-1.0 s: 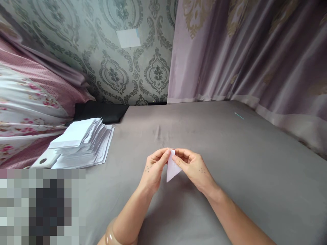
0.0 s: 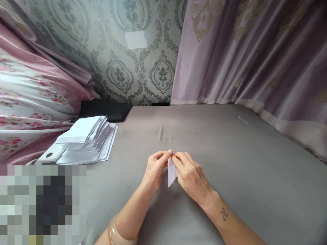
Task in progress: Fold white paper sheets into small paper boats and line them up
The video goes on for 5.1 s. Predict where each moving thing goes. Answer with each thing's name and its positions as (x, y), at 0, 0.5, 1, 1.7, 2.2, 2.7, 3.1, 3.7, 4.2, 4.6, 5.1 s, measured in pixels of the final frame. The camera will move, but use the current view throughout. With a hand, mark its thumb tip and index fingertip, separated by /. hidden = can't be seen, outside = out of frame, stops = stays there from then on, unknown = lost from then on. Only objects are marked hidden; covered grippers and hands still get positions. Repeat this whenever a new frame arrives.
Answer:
small folded white paper: (172, 171) (173, 171) (180, 161) (177, 162) (176, 155) (173, 161) (172, 158) (172, 161) (176, 162) (175, 164) (183, 165)
left hand: (172, 152)/(173, 158) (175, 153)/(174, 158) (176, 154)/(177, 156) (178, 155)/(178, 153) (174, 158)/(177, 155) (169, 160)/(171, 159) (169, 157)/(170, 152) (171, 161)/(172, 151) (172, 160)/(170, 154) (169, 163)/(172, 155) (180, 162)/(181, 155)
right hand: (179, 162)/(168, 155) (174, 156)/(172, 161) (182, 153)/(179, 153) (180, 153)/(176, 151) (179, 157)/(177, 155) (177, 158)/(175, 161) (176, 156)/(173, 156) (179, 161)/(175, 159) (182, 162)/(178, 149) (186, 151)/(178, 150) (185, 154)/(182, 158)

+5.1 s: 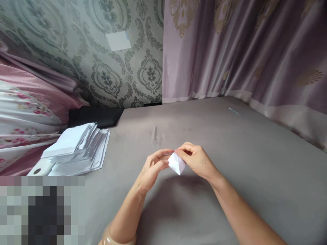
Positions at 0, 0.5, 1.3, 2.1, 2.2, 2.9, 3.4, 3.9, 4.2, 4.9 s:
small folded white paper: (177, 163) (169, 157) (160, 155) stops
left hand: (172, 160)/(174, 153) (168, 152)/(168, 153) (156, 153)/(157, 155) (152, 162)/(157, 160) (155, 162)/(157, 159) (153, 155)/(155, 157) (153, 152)/(153, 156) (153, 152)/(152, 156) (153, 152)/(152, 156) (154, 165)/(159, 162)
right hand: (177, 151)/(175, 156) (172, 153)/(167, 156) (165, 152)/(163, 153) (168, 157)/(157, 154) (170, 160)/(157, 156) (165, 155)/(162, 157) (165, 150)/(165, 155) (164, 150)/(166, 155) (164, 150)/(166, 154) (164, 159)/(156, 155)

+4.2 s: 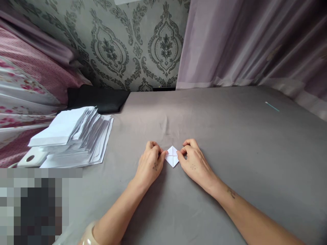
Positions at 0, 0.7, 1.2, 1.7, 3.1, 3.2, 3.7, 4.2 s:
small folded white paper: (172, 157) (172, 156) (170, 159) (166, 150) (167, 153) stops
left hand: (164, 152)/(162, 156) (165, 169)/(170, 165) (154, 159)/(162, 157) (168, 154)/(167, 150) (160, 156)/(160, 160) (161, 156)/(160, 160) (159, 156)/(163, 155) (164, 169)/(170, 162)
right hand: (179, 151)/(181, 158) (180, 165)/(168, 158) (173, 155)/(168, 150) (173, 151)/(176, 151) (175, 151)/(178, 156) (174, 151)/(177, 156) (173, 151)/(179, 155) (182, 166)/(170, 155)

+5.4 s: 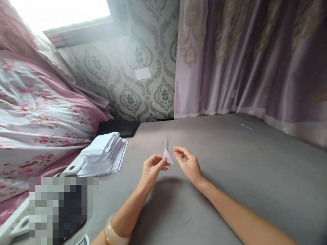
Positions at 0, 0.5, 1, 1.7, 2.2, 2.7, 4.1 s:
small folded white paper: (168, 157) (164, 154) (165, 156) (169, 159) (172, 170) (169, 159) (167, 166)
left hand: (168, 159)/(168, 161) (165, 158)/(165, 160) (166, 159)/(166, 160) (166, 157)/(170, 160) (170, 167)/(169, 172) (169, 162)/(166, 162) (168, 169)/(166, 172)
right hand: (175, 154)/(173, 151) (172, 160)/(166, 157) (171, 159)/(168, 158) (170, 159)/(167, 160) (174, 167)/(173, 171) (170, 160)/(174, 161) (172, 163)/(168, 164)

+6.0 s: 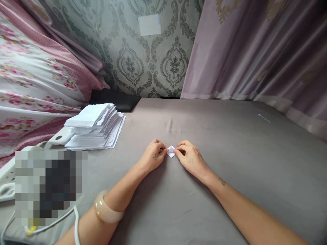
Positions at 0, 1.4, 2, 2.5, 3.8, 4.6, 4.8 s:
small folded white paper: (171, 151) (173, 143) (173, 144) (175, 147) (174, 149) (173, 148) (172, 146)
left hand: (167, 149)/(167, 153) (175, 146)/(173, 144) (172, 146)/(171, 148) (171, 149)/(173, 151) (171, 149)/(169, 152) (174, 154)/(172, 151) (175, 151)/(170, 157)
right hand: (176, 149)/(174, 155) (175, 147)/(175, 145) (174, 145)/(174, 148) (179, 148)/(178, 153) (177, 149)/(179, 155) (175, 149)/(176, 147) (173, 147)/(174, 142)

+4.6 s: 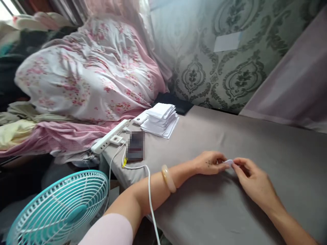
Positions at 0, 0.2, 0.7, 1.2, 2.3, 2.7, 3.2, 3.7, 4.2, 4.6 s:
small folded white paper: (229, 163) (230, 159) (240, 162) (238, 170) (246, 171) (253, 176) (255, 181) (253, 186) (247, 174) (240, 180)
left hand: (231, 169)/(227, 165) (236, 165)/(225, 169) (247, 167)/(238, 175) (247, 170)/(240, 167) (250, 172)/(248, 171) (253, 173)/(256, 173) (254, 174)/(259, 177) (250, 176)/(245, 178) (246, 172)/(239, 168) (240, 179)/(244, 182)
right hand: (232, 165)/(232, 163) (232, 161)/(232, 158) (249, 160)/(250, 177) (244, 161)/(243, 174) (253, 174)/(250, 176) (258, 175)/(250, 180) (259, 178)/(249, 183) (259, 182)/(253, 187) (254, 176)/(249, 174) (248, 181)/(239, 180)

